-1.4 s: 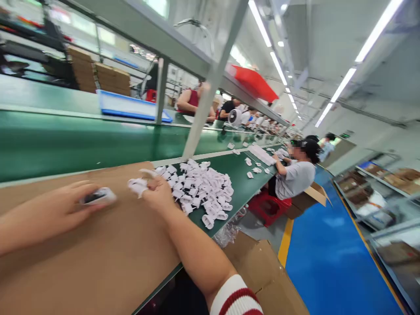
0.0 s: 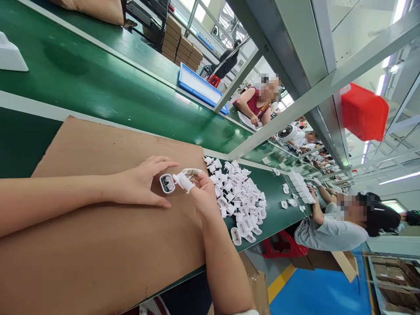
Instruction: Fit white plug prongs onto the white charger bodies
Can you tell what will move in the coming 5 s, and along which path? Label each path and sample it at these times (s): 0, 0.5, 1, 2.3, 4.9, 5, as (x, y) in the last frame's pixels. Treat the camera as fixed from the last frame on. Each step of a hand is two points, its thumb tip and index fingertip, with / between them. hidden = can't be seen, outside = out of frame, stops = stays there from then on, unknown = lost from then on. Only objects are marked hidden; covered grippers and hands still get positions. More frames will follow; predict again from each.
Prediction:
left hand: (170, 199)/(177, 165) (173, 194)/(177, 182) (176, 191)/(173, 188) (170, 186)/(167, 182) unknown
right hand: (180, 178)/(185, 172) (182, 176)/(187, 171) (181, 184)/(175, 175) (177, 185)/(177, 177) (197, 169)/(200, 164) (199, 168)/(203, 161)

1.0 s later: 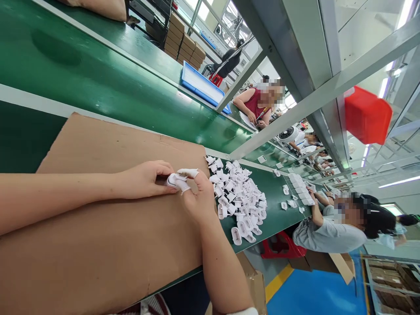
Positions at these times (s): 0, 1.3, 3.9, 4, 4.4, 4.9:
white plug prong cap: hidden hidden (201, 165) (203, 163) (187, 163) (176, 171)
left hand: (178, 190)/(176, 187) (173, 184)/(170, 180) unknown
right hand: (184, 183)/(178, 174) (179, 184)/(180, 176) (200, 169)/(203, 163) (202, 168)/(205, 161) (184, 170)/(186, 161) unknown

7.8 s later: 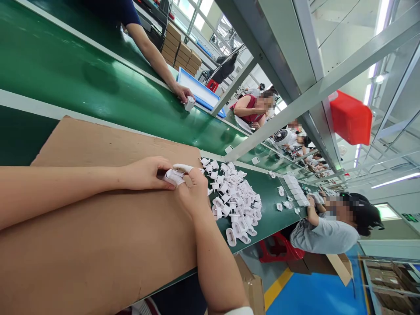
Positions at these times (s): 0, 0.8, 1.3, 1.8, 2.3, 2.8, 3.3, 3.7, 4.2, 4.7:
white charger body: (171, 178) (180, 181) (201, 168) (163, 115) (172, 109) stops
white plug prong cap: (175, 176) (179, 177) (191, 159) (162, 115) (142, 98) stops
white charger body: (229, 150) (229, 150) (229, 150) (229, 150) (229, 150) (229, 150) (229, 150) (196, 135) (184, 180) (185, 176)
white plug prong cap: hidden hidden hidden (174, 177) (169, 179) (167, 182) (166, 181) (175, 172) (189, 168) (190, 169)
left hand: (176, 187)/(170, 183) (176, 184)/(171, 181) (178, 167)/(173, 161) (168, 131)/(155, 109) (181, 143)/(178, 146) (182, 146)/(181, 146) (183, 137)/(178, 120) (190, 141)/(185, 134) (178, 189)/(180, 175) (181, 184)/(181, 177)
right hand: (179, 179)/(174, 167) (176, 179)/(173, 169) (196, 176)/(196, 164) (178, 178)/(176, 173) (170, 180)/(171, 175) (172, 185)/(170, 184) (173, 184)/(167, 176) (175, 172)/(177, 167) (191, 167)/(191, 164) (190, 167)/(190, 164)

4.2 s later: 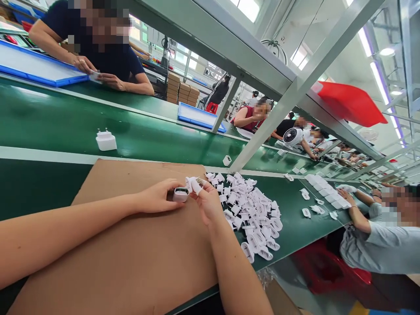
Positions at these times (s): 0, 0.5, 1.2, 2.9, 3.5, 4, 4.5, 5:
white charger body: (180, 194) (181, 190) (175, 191) hidden hidden (115, 140) stops
white plug prong cap: (192, 185) (193, 185) (191, 185) hidden hidden (114, 133) stops
white charger body: (227, 160) (227, 160) (227, 160) (227, 160) (227, 160) (175, 150) (178, 188) (179, 190)
white plug prong cap: hidden hidden hidden hidden (214, 174) (199, 184) (194, 187) (192, 185)

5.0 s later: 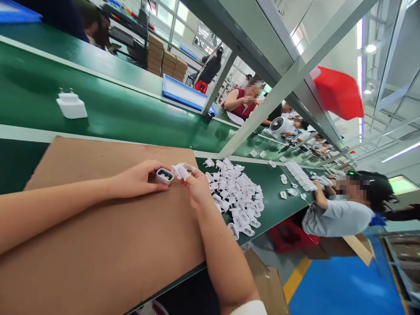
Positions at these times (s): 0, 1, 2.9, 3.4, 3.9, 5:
white charger body: (164, 176) (153, 177) (141, 156) (126, 121) (16, 93) (16, 93)
white plug prong cap: (180, 171) (145, 176) (144, 152) (125, 114) (18, 79) (18, 79)
white plug prong cap: hidden hidden hidden (194, 172) (175, 174) (166, 186)
left hand: (170, 188)/(173, 173) (171, 186)/(170, 181) (160, 161)/(160, 156) (143, 131)/(124, 112) (172, 183)/(185, 170) (163, 169)/(166, 165)
right hand: (178, 169)/(180, 166) (173, 176)/(175, 162) (191, 178)/(198, 170) (196, 174)/(191, 170) (173, 172)/(177, 159) (160, 184)/(165, 176)

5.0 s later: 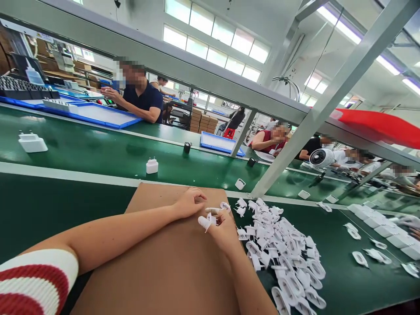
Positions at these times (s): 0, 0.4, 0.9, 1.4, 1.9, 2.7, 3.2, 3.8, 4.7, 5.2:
white charger body: (240, 184) (240, 184) (234, 178) (217, 198) (206, 213) (205, 214) (207, 215) (191, 194) (173, 170) (173, 170)
white plug prong cap: (207, 221) (211, 225) (223, 211) (241, 203) (210, 211) (208, 210) (212, 213) (193, 190) (173, 165) (173, 165)
white charger body: hidden (264, 185) (264, 185) (264, 185) (264, 185) (264, 185) (264, 185) (264, 185) (214, 213) (203, 216)
left hand: (204, 205)/(206, 202) (206, 196)/(207, 190) (232, 183)/(230, 172) (217, 200)/(213, 192) (213, 222)/(208, 220) (211, 223)/(206, 221) (211, 221)/(208, 216) (195, 172)/(188, 159) (217, 226)/(210, 207) (211, 230)/(210, 220)
right hand: (203, 218)/(206, 212) (210, 227)/(206, 212) (212, 211)/(213, 205) (231, 199)/(230, 196) (216, 220)/(207, 212) (217, 219)/(208, 217) unknown

